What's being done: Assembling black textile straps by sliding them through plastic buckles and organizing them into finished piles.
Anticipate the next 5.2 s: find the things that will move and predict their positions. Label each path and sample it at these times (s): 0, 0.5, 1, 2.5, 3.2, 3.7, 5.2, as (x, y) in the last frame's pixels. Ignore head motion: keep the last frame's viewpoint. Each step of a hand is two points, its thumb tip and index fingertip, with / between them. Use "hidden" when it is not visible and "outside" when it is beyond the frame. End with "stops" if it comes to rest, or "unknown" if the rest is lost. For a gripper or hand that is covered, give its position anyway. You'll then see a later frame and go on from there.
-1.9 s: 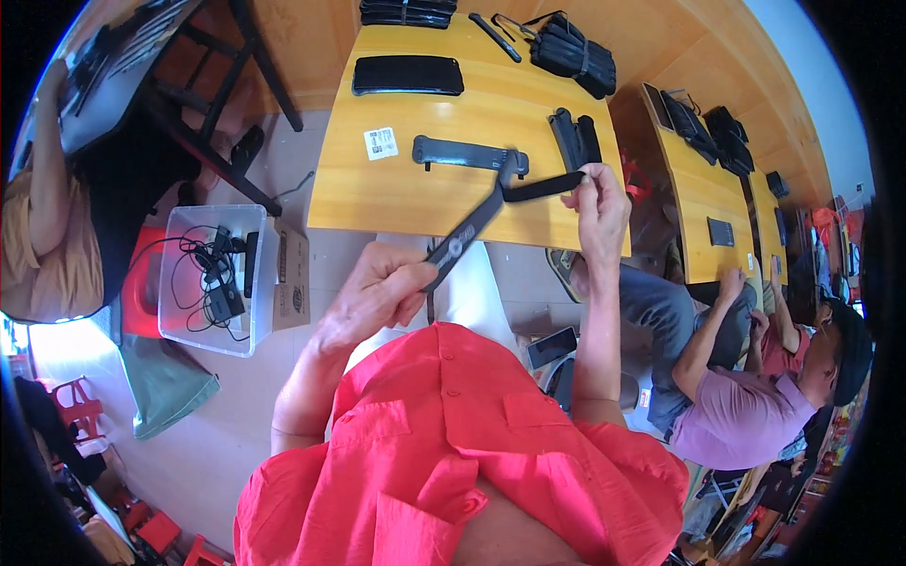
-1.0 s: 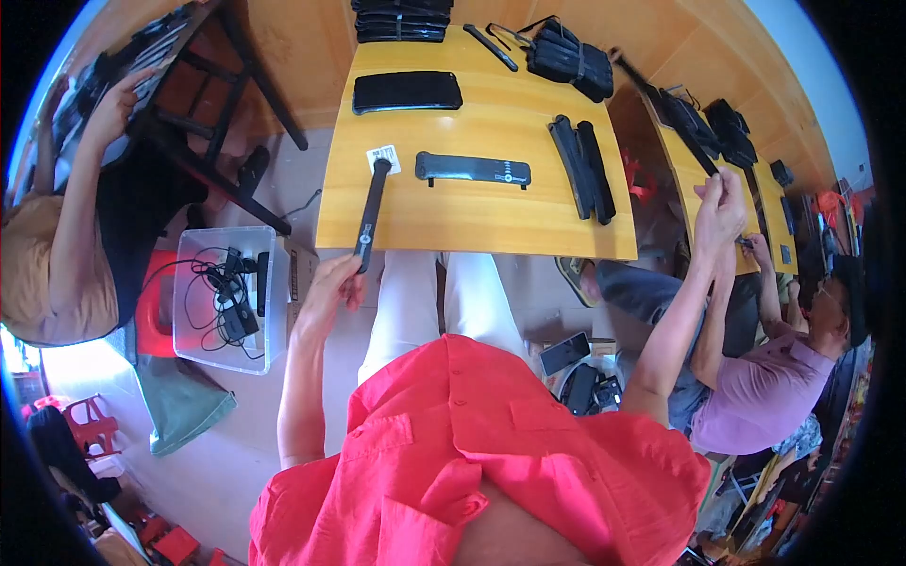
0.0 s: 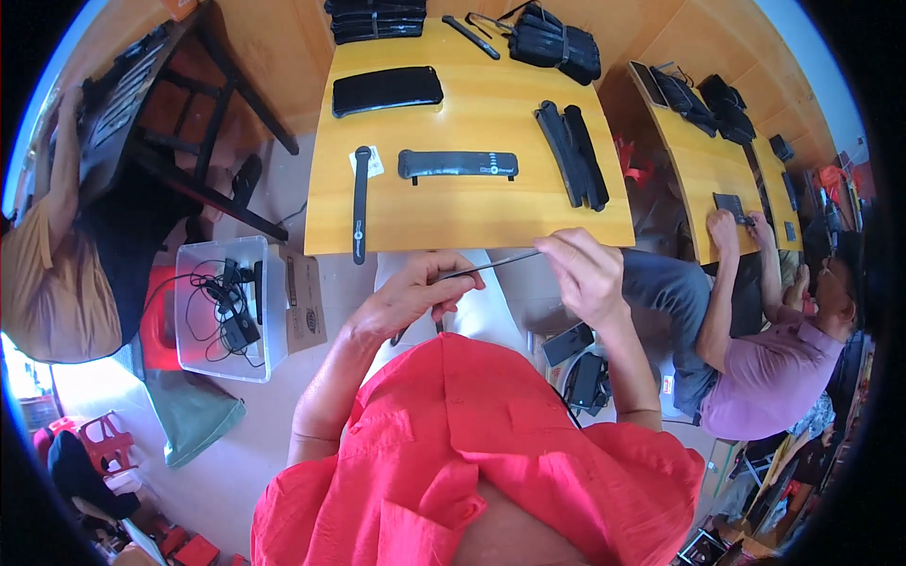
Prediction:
black strap with white logo: (488, 266) (491, 262) (484, 229) (458, 179) stops
left hand: (476, 278)/(480, 284) (471, 264)/(468, 276) (425, 240)/(431, 241) (395, 181)/(393, 179) stops
right hand: (552, 255)/(544, 241) (551, 235)/(537, 235) (555, 213)/(552, 216) (518, 180)/(519, 178) stops

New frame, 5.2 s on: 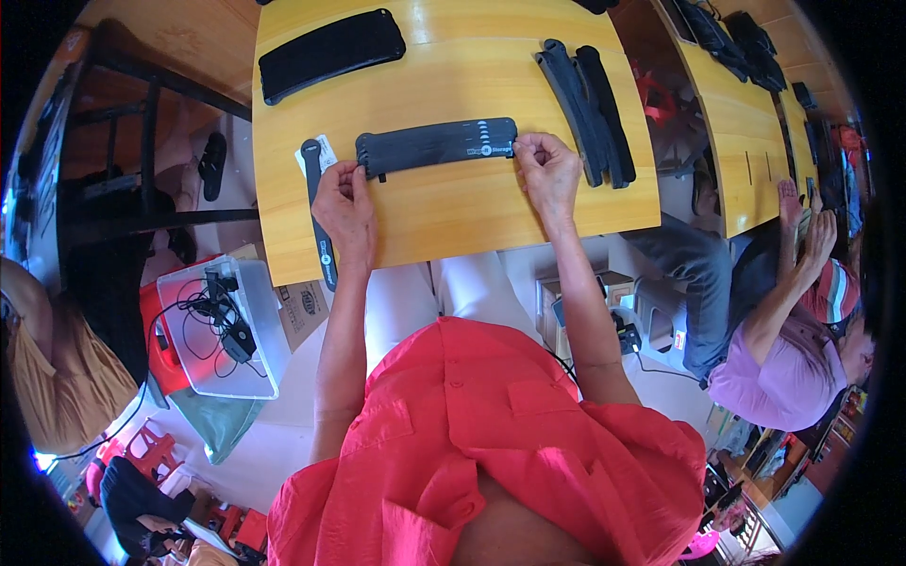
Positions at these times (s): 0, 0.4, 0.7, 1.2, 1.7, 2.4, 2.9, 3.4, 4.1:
stuck-together stack of black straps: (314, 201) (314, 201) (314, 201) (314, 201) (314, 201) (314, 201) (314, 201) (314, 201) (335, 203)
black strap with white logo: (437, 154) (435, 158) (438, 159) (440, 161) (441, 167) (442, 166) (434, 172) (429, 181) (420, 196)
left hand: (358, 168)/(355, 166) (358, 167)/(354, 164) (358, 165)/(356, 163) (359, 161)/(355, 161) (352, 162)/(342, 155) (444, 175)/(425, 130) (436, 179)/(397, 137) (418, 191)/(385, 153) (316, 294)/(329, 281)
right hand: (517, 142)/(518, 140) (516, 143)/(519, 142) (518, 142)/(520, 141) (518, 138)/(515, 139) (523, 140)/(521, 137) (448, 164)/(464, 118) (454, 169)/(477, 122) (485, 177)/(505, 136) (360, 270)/(328, 253)

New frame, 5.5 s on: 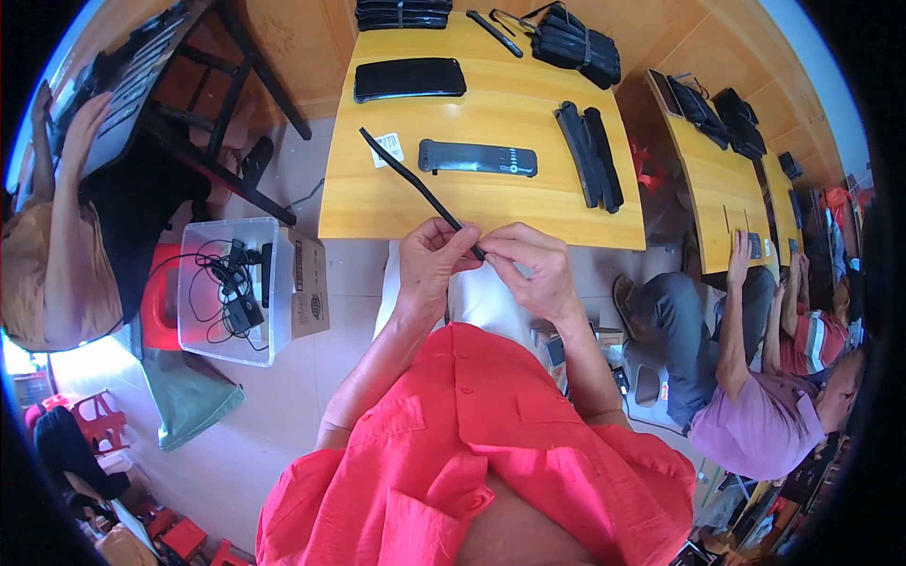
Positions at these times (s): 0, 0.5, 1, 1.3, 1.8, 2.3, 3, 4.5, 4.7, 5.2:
stuck-together stack of black straps: (418, 185) (412, 182) (404, 189) (403, 190) (399, 187) (406, 179) (462, 210) (365, 319) (360, 258) (350, 188)
black strap with white logo: hidden hidden hidden hidden hidden hidden hidden (649, 218) (661, 235) (593, 242)
left hand: (472, 227)/(468, 229) (474, 227)/(467, 228) (473, 228)/(463, 228) (474, 228)/(463, 224) (471, 229)/(461, 222) (467, 225)/(463, 223) (465, 261)/(456, 273) (321, 324)/(302, 350) (304, 289)/(295, 324) (353, 227)/(365, 248)
right hand: (493, 255)/(487, 244) (491, 255)/(487, 245) (492, 251)/(485, 241) (490, 244)/(484, 240) (487, 249)/(480, 239) (482, 243)/(477, 240) (474, 266)/(473, 268) (689, 188)/(680, 200) (687, 198)/(681, 216) (637, 231)/(634, 234)

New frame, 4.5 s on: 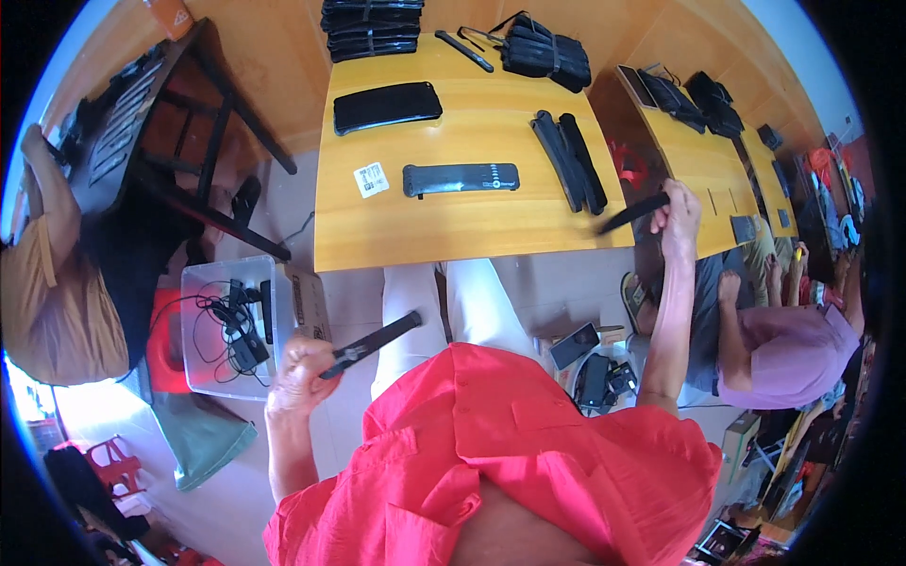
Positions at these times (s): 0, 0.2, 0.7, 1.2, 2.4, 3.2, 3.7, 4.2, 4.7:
stuck-together stack of black straps: (368, 345) (358, 287) (341, 219) stops
black strap with white logo: (633, 214) (646, 229) (580, 246) (498, 292) (464, 199) stops
left hand: (327, 353)/(311, 381) (307, 322)/(302, 356) (347, 257)/(361, 276) (482, 279)/(479, 253) (402, 199)/(401, 196) stops
right hand: (669, 179)/(661, 192) (667, 189)/(664, 208) (622, 228)/(619, 232) (521, 285)/(510, 280) (521, 197)/(520, 196) (520, 192)/(522, 185) stops

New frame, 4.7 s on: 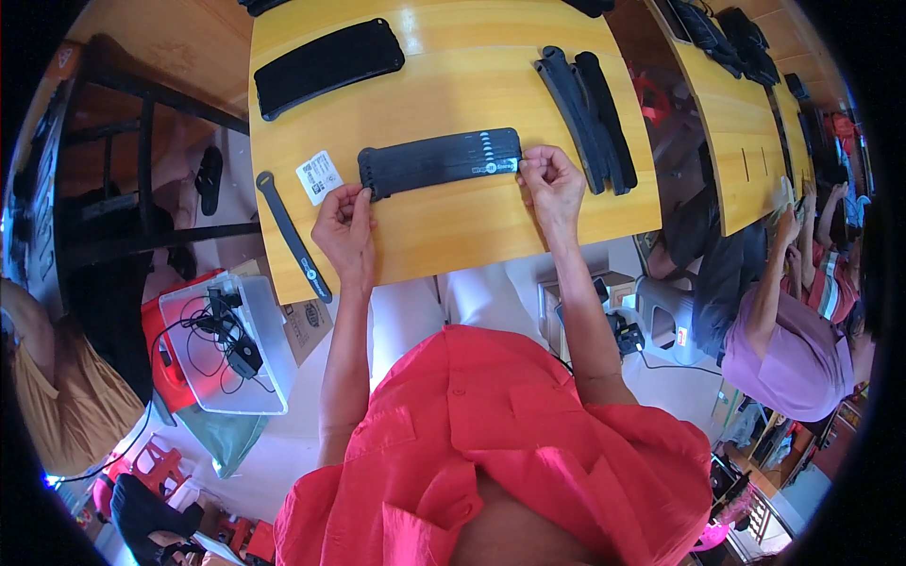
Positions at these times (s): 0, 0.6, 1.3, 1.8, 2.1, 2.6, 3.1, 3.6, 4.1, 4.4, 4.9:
stuck-together stack of black straps: (292, 238) (292, 238) (292, 238) (292, 238) (292, 238) (292, 238) (292, 238) (292, 238) (292, 238) (292, 238) (295, 217)
black strap with white logo: (444, 173) (443, 174) (443, 174) (444, 174) (444, 174) (443, 169) (441, 159) (422, 167) (444, 159) (441, 171) (441, 171)
left hand: (366, 192)/(363, 188) (367, 190)/(364, 188) (367, 190)/(363, 188) (366, 190)/(363, 187) (367, 189)/(364, 187) (366, 184)/(362, 183) (361, 172)/(356, 172) (418, 180)/(375, 140) (424, 181)/(382, 137) (385, 197)/(337, 167) (308, 265)/(294, 269)

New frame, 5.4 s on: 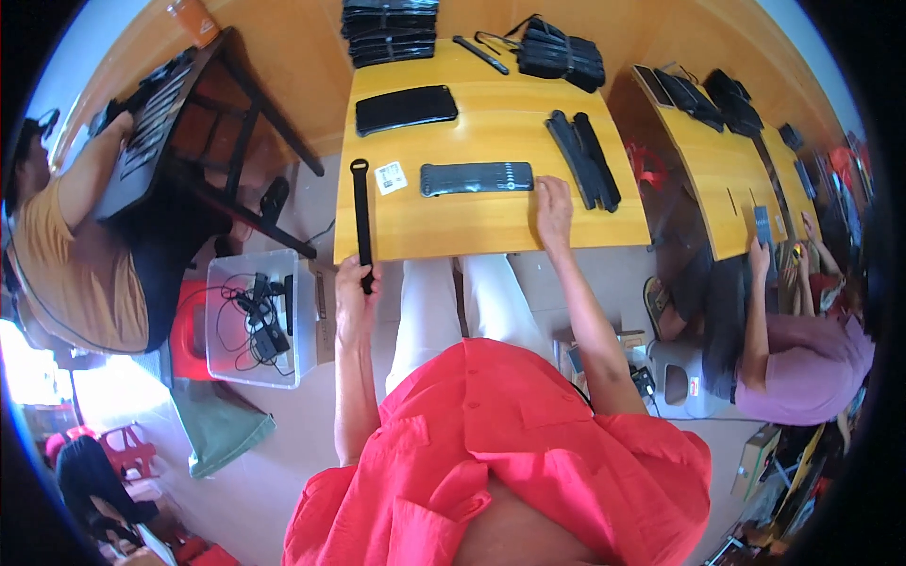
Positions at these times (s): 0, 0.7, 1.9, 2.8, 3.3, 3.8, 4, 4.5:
stuck-together stack of black straps: (362, 226) (374, 230) (366, 240) (374, 247) (407, 221) (405, 219) (404, 218) (388, 218)
left hand: (363, 260)/(373, 255) (380, 270)/(399, 251) (382, 277)/(393, 264) (394, 284)/(398, 272) (431, 260)/(438, 249) (441, 261)/(441, 250) stops
right hand: (541, 187)/(541, 180) (407, 296)/(404, 276) (408, 295)/(409, 286) (417, 297)/(414, 290) (459, 273)/(453, 263) (465, 273)/(461, 264) (465, 274)/(462, 266) (461, 276)/(454, 263)

